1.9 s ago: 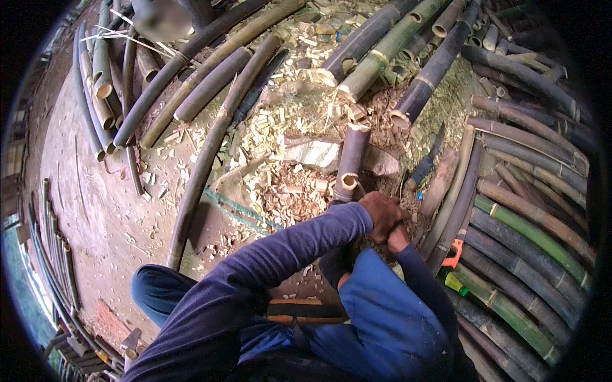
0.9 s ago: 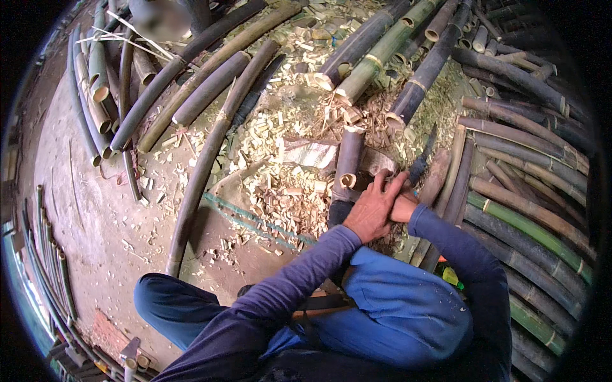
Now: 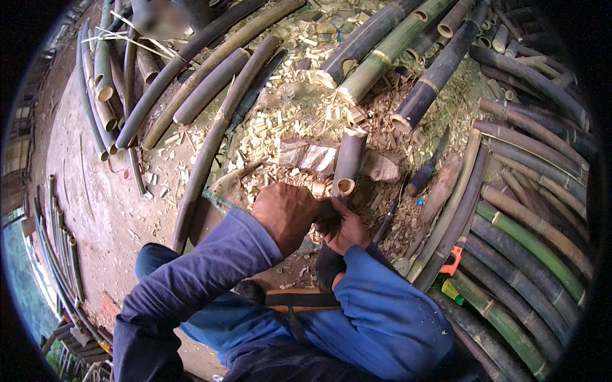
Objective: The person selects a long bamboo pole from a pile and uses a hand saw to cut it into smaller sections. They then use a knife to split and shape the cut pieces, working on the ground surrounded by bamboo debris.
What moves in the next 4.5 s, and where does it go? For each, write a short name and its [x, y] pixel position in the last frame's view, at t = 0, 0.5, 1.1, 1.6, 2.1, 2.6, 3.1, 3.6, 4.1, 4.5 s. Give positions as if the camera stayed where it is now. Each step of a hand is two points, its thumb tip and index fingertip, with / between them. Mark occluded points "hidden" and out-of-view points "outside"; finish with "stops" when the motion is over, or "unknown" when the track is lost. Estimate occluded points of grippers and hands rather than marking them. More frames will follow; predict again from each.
curved carving knife with black-wrapped handle: [323, 210] [342, 227] [323, 207] [339, 194] [337, 226] [308, 218] [332, 222] [349, 200] [362, 183] [370, 183]
left hand: [299, 216]/[295, 205] [338, 263]/[324, 244] [299, 212]/[287, 212] [320, 204]/[314, 195] [328, 260]/[317, 249] [295, 242]/[283, 228] [318, 255]/[309, 239] [391, 224]/[419, 208] [377, 216]/[402, 177] [387, 199]/[413, 165]
right hand: [337, 198]/[323, 200] [343, 207]/[338, 216] [342, 190]/[329, 193] [351, 183]/[338, 180] [342, 205]/[338, 212] [325, 195]/[315, 200] [337, 207]/[323, 206] [379, 203]/[384, 191] [377, 191]/[378, 181] [383, 191]/[380, 169]

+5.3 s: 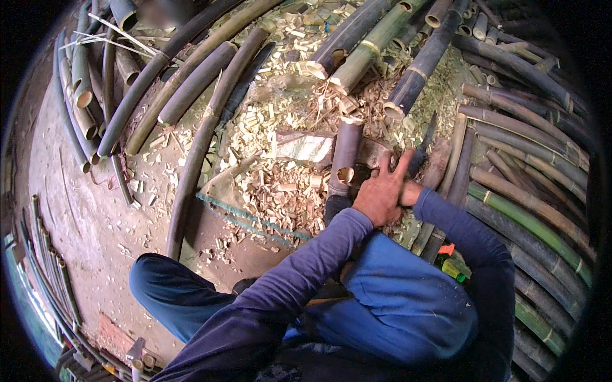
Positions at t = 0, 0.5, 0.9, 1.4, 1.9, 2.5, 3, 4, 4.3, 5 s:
curved carving knife with black-wrapped handle: [371, 176] [368, 175] [367, 173] [378, 204] [340, 229] [312, 188] [341, 217] [338, 214] hidden hidden
left hand: [392, 206]/[408, 153] [398, 200]/[399, 146] [394, 206]/[404, 172] [356, 223]/[335, 153] [308, 253]/[285, 212] [285, 202]/[282, 183] [342, 246]/[327, 239] [322, 175]/[303, 165] [341, 180]/[321, 168] [381, 227]/[411, 212]
right hand: [378, 197]/[372, 179] [381, 195]/[375, 177] [375, 196]/[369, 180] [374, 184]/[370, 204] [361, 203]/[349, 213] [335, 182]/[322, 186] [342, 193]/[337, 199] [368, 186]/[353, 193] [437, 217]/[431, 207] [373, 206]/[373, 197]

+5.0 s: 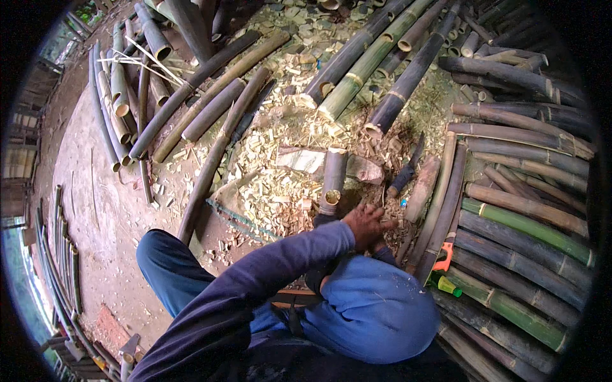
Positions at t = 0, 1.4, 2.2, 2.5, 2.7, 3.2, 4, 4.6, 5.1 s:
curved carving knife with black-wrapped handle: hidden [380, 167] [360, 210] [353, 224] [395, 227] hidden hidden hidden hidden
long brown bamboo pole: [216, 151] [216, 151] [216, 151] [216, 151] [210, 164] [274, 115] [464, 351] [476, 336] [473, 322]
left hand: [368, 238]/[397, 222] [367, 188]/[347, 150] [359, 238]/[383, 193] [297, 179]/[280, 144] [201, 200]/[183, 192] [230, 164]/[217, 146] [421, 297]/[445, 283] [446, 308]/[463, 290] [430, 277]/[439, 258]
right hand: [366, 223]/[367, 216] [350, 185]/[348, 177] [353, 212]/[352, 207] [347, 207]/[342, 219] [390, 218]/[385, 225] [420, 228]/[419, 229] unknown

